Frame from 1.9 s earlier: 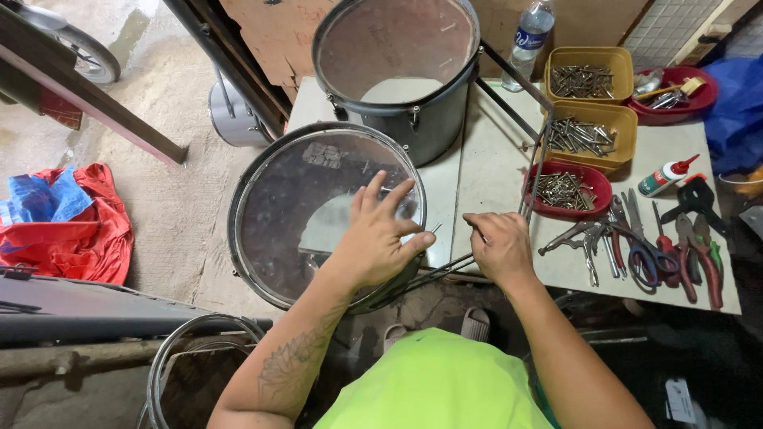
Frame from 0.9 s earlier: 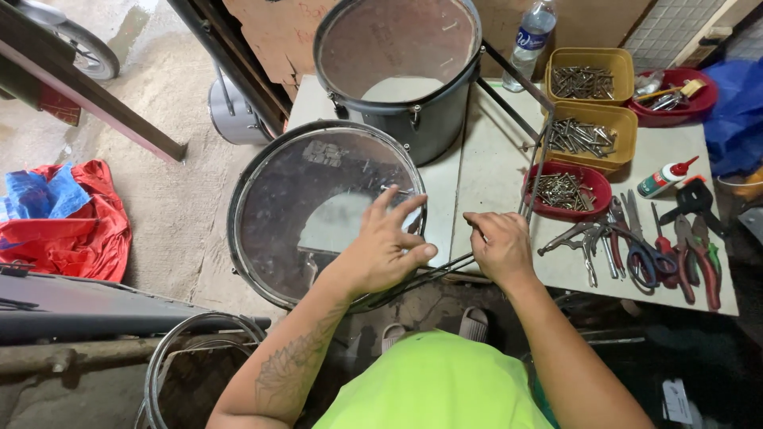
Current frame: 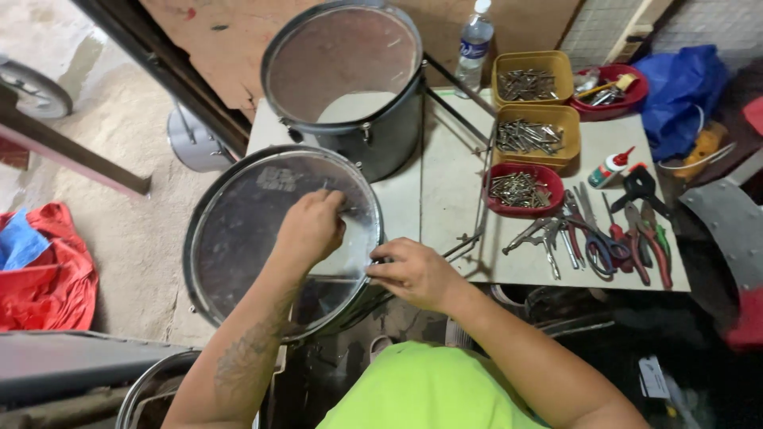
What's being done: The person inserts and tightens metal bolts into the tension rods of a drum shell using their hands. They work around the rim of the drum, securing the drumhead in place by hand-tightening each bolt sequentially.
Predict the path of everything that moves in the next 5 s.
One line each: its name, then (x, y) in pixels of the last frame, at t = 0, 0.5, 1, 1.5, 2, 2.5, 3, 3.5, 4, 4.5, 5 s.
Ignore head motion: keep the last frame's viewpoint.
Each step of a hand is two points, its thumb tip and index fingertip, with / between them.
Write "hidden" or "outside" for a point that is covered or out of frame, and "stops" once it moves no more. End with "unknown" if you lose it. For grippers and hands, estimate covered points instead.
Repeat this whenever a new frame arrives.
small L-shaped metal drum key: (373, 268) (381, 264) (389, 260) (386, 242) (380, 274) (389, 252) (373, 264) (389, 256) (374, 241) (386, 252) (388, 260)
long metal bolt: (342, 210) (541, 134) hidden hidden hidden hidden hidden hidden hidden hidden hidden
left hand: (338, 225)/(339, 205) (526, 150)/(529, 153) (383, 196)/(382, 178) (287, 291)/(281, 282) (278, 296)/(273, 293) (275, 295)/(269, 291) (280, 295)/(273, 290) (276, 294)/(270, 290) (276, 295)/(269, 292) (284, 302)/(269, 301) (281, 302)/(268, 301)
right hand: (371, 279)/(366, 271) (366, 240)/(371, 245) (407, 275)/(395, 265) (371, 248)/(376, 235) (382, 287)/(379, 283) (385, 236)/(388, 234) (356, 279)/(377, 255) (404, 250)/(406, 243) (371, 233)/(372, 223) (389, 263)/(393, 263) (393, 267)/(388, 260)

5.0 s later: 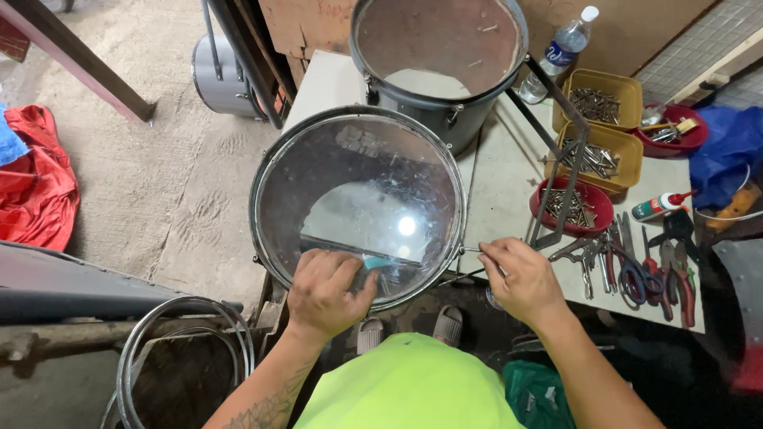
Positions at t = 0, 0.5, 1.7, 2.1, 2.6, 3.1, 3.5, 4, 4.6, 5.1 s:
small L-shaped metal drum key: (472, 249) (464, 259) (461, 262) (458, 242) (464, 240) (458, 262) (451, 253) (480, 174) (449, 138) (451, 140)
left hand: (376, 271)/(361, 267) (377, 267)/(359, 262) (372, 264)/(356, 261) (373, 265)/(357, 262) (366, 263)/(352, 259) (361, 266)/(353, 265) (366, 269)/(356, 267) (367, 263)/(355, 259) (360, 247)/(346, 244) (354, 246)/(342, 244)
right hand: (480, 257)/(477, 250) (470, 279)/(474, 238) (462, 276)/(461, 266) (439, 244)/(466, 209) (474, 226)/(473, 223) (458, 271)/(462, 267) (442, 258)/(456, 256) (480, 175)/(476, 164) (458, 136)/(450, 135) (459, 138)/(449, 136)

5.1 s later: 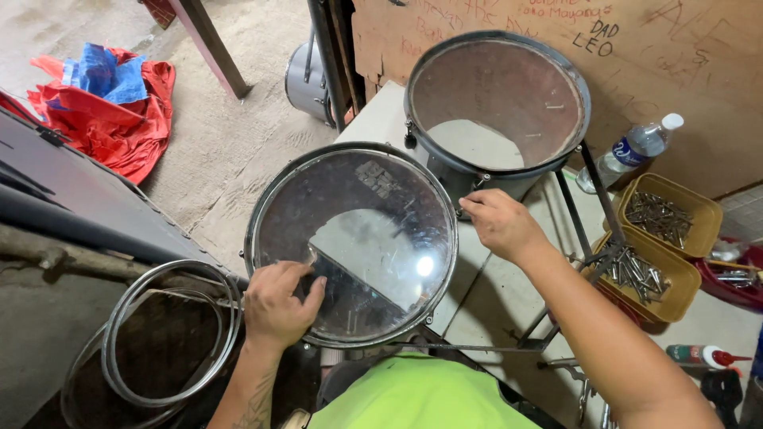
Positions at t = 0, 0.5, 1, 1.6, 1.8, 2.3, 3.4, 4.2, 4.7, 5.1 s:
left hand: (322, 280)/(312, 274) (323, 284)/(312, 276) (301, 362)/(298, 304) (247, 241)/(253, 234) (253, 247)/(254, 237) (251, 251)/(241, 234) stops
right hand: (472, 210)/(462, 204) (431, 210)/(451, 181) (464, 188)/(463, 195) (452, 224)/(458, 216) (438, 202)/(451, 185) (462, 189)/(460, 184) (452, 187)/(456, 188) (454, 234)/(457, 231) (439, 200)/(445, 188) (453, 187)/(454, 186)

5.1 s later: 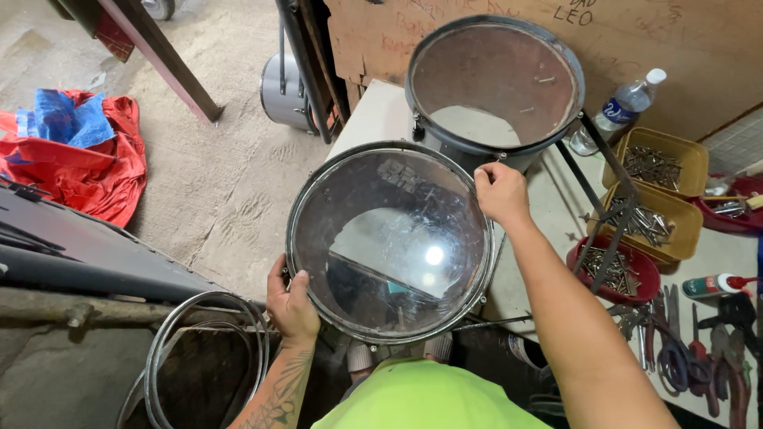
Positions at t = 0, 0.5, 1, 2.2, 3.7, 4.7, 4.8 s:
small L-shaped metal drum key: (486, 179) (495, 185) (492, 195) (484, 196) (386, 134) (401, 135) (401, 134)
left hand: (299, 273)/(281, 256) (299, 276)/(284, 260) (300, 273)/(284, 258) (302, 276)/(286, 261) (391, 132)/(395, 126) (403, 138)/(409, 135) (400, 134)/(408, 135)
right hand: (477, 171)/(476, 170) (498, 180)/(493, 173) (479, 209)/(490, 182) (481, 204)/(497, 213) (438, 238)/(449, 229) (445, 235)/(456, 228) (445, 235)/(456, 228)

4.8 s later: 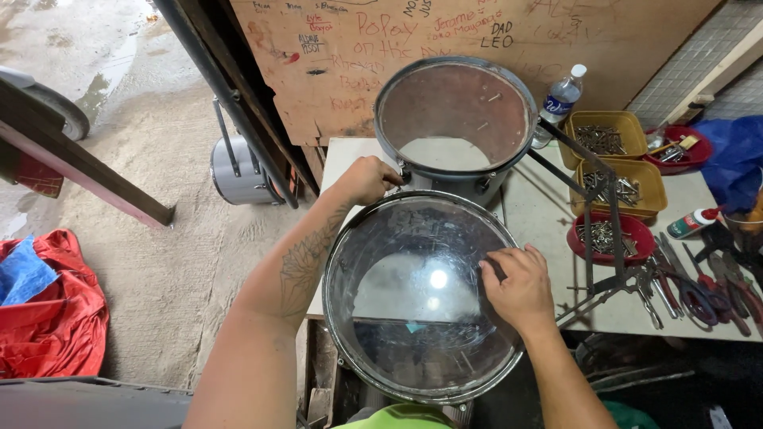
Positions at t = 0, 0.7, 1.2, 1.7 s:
small L-shaped metal drum key: (395, 185) (411, 194) (392, 183) (405, 193)
left hand: (394, 185)/(402, 183) (425, 199)/(421, 190) (389, 179)/(383, 176) (423, 196)/(414, 192)
right hand: (481, 266)/(488, 256) (481, 266)/(487, 256) (489, 261)/(509, 239) (460, 266)/(495, 230)

